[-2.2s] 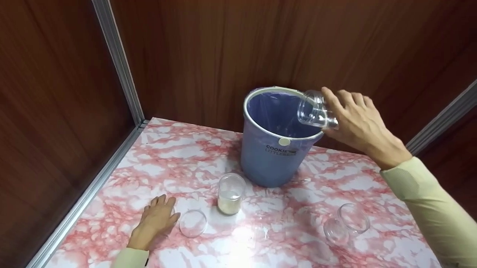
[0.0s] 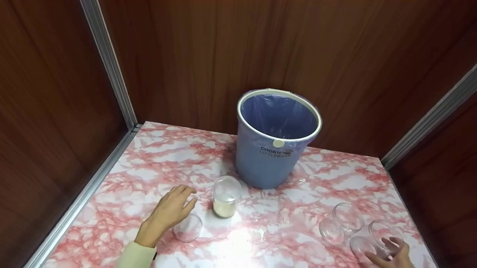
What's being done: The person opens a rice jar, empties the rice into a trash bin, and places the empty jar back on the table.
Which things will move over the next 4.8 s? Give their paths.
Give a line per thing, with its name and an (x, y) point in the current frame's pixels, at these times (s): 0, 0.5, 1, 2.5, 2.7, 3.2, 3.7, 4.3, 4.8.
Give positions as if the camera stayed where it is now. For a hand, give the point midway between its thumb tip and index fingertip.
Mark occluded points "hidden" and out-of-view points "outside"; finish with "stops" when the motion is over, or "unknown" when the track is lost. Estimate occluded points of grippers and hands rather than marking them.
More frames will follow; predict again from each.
clear plastic rice jar: (226, 200) (226, 200) (226, 200) (244, 212) (249, 217) (255, 242) (253, 241) (254, 216) (255, 219)
clear round jar lid: (227, 188) (227, 188) (227, 188) (245, 196) (250, 200) (255, 221) (254, 218) (255, 203) (259, 233)
left hand: (200, 194) (221, 182) (243, 186) (261, 195) (269, 201) (277, 226) (275, 221) (273, 204) (280, 240)

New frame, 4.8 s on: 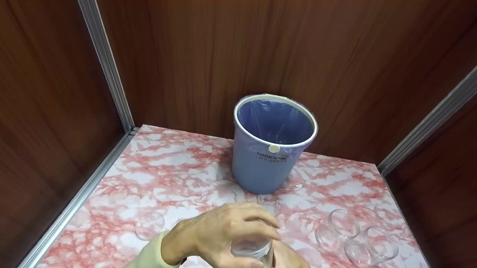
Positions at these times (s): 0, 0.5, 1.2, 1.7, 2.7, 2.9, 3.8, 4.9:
clear plastic rice jar: (249, 225) (250, 228) hidden hidden (304, 190) (320, 168) (318, 135) (309, 130)
clear round jar lid: (251, 240) (249, 215) (256, 248) (246, 228) (168, 190) (152, 196) (128, 202) hidden
left hand: (272, 247) (273, 215) (275, 259) (267, 228) (182, 185) (170, 187) (143, 194) (143, 204)

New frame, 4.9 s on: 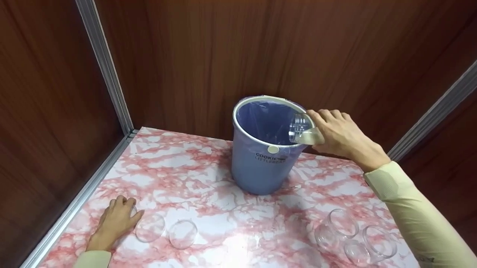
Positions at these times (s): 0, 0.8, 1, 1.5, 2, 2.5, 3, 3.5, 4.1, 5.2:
clear plastic rice jar: (308, 130) (304, 129) (303, 129) (302, 127) (301, 125) (301, 124) (299, 125) (297, 124) (292, 125) (289, 123)
left hand: (143, 206) (144, 206) (145, 205) (145, 204) (144, 205) (144, 204) (145, 204) (146, 203) (153, 201) (154, 202)
right hand: (314, 129) (308, 126) (308, 126) (307, 124) (304, 124) (304, 122) (302, 120) (303, 116) (299, 122) (289, 122)

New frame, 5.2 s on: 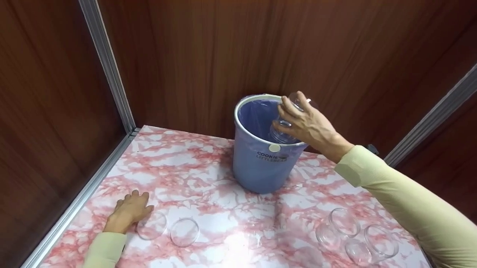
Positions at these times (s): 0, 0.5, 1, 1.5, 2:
clear plastic rice jar: (291, 121) (293, 118) (301, 117) (312, 125) (333, 151)
right hand: (290, 120) (293, 118) (307, 111) (316, 126) (337, 149)

